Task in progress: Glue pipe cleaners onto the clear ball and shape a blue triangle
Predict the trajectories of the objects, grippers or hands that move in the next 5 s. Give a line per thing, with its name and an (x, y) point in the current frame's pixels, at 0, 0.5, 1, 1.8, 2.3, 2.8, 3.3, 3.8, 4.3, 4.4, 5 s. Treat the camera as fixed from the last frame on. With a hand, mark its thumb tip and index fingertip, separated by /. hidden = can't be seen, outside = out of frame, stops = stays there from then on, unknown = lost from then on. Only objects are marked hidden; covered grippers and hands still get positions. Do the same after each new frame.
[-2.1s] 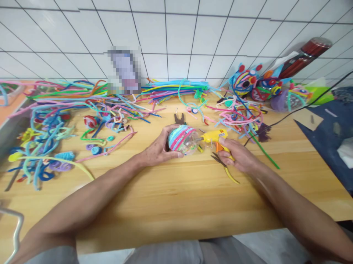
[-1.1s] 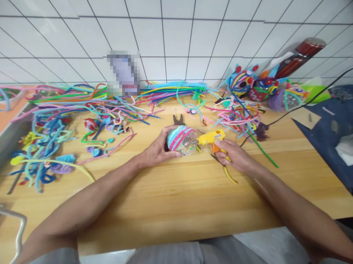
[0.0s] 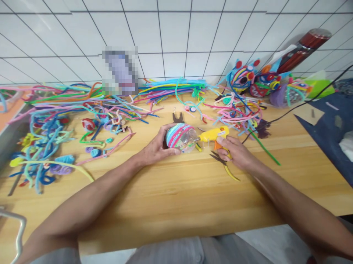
right hand: (216, 138)/(219, 145) (215, 137)/(219, 145) (213, 137)/(217, 146) (213, 138)/(222, 147) (214, 138)/(221, 146) (214, 140)/(221, 148) (214, 139)/(225, 149) (216, 139)/(226, 148) (215, 139)/(225, 149) (215, 138)/(227, 148) (213, 143)/(226, 153)

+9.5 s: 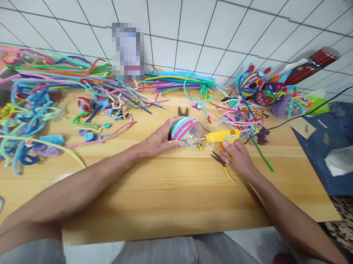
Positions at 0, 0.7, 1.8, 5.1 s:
yellow hot glue gun: (223, 136) (223, 136) (220, 139) (233, 138)
right hand: (223, 140)/(227, 152) (222, 141)/(226, 151) (219, 142)/(226, 152) (227, 143)/(238, 161)

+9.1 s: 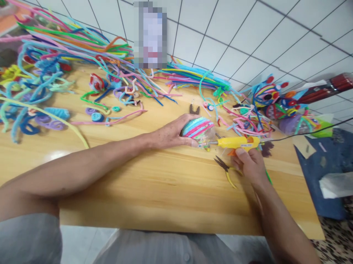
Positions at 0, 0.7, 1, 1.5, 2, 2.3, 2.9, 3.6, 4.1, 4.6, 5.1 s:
yellow hot glue gun: (239, 143) (234, 142) (237, 137) (228, 139) (231, 138) (231, 138) (233, 137) (237, 135) (232, 139) (234, 141) (238, 141)
left hand: (198, 146)/(203, 118) (197, 145)/(201, 117) (194, 137)/(195, 110) (195, 143)/(195, 116) stops
right hand: (233, 147)/(242, 162) (231, 145)/(239, 160) (236, 140)/(237, 151) (231, 142)/(226, 151) (234, 141)/(229, 150) (232, 141)/(229, 151) (233, 141)/(231, 153) (237, 139)/(232, 150) (232, 142)/(231, 157) (235, 144)/(234, 160) (235, 145)/(234, 161)

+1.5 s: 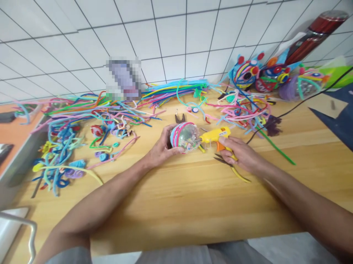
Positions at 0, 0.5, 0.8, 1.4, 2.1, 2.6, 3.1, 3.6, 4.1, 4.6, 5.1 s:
yellow hot glue gun: (216, 136) (217, 133) (218, 134) (218, 133) (221, 128) (218, 134) (221, 135) (224, 134) (219, 138) (223, 135) (219, 140)
right hand: (217, 139)/(221, 146) (217, 136)/(223, 145) (217, 137)/(224, 146) (216, 137)/(226, 148) (219, 134)/(225, 144) (216, 139)/(227, 151) (219, 139)/(231, 153) (220, 140)/(231, 155) (218, 141)/(229, 157) (218, 141)/(230, 157) (216, 146)/(230, 161)

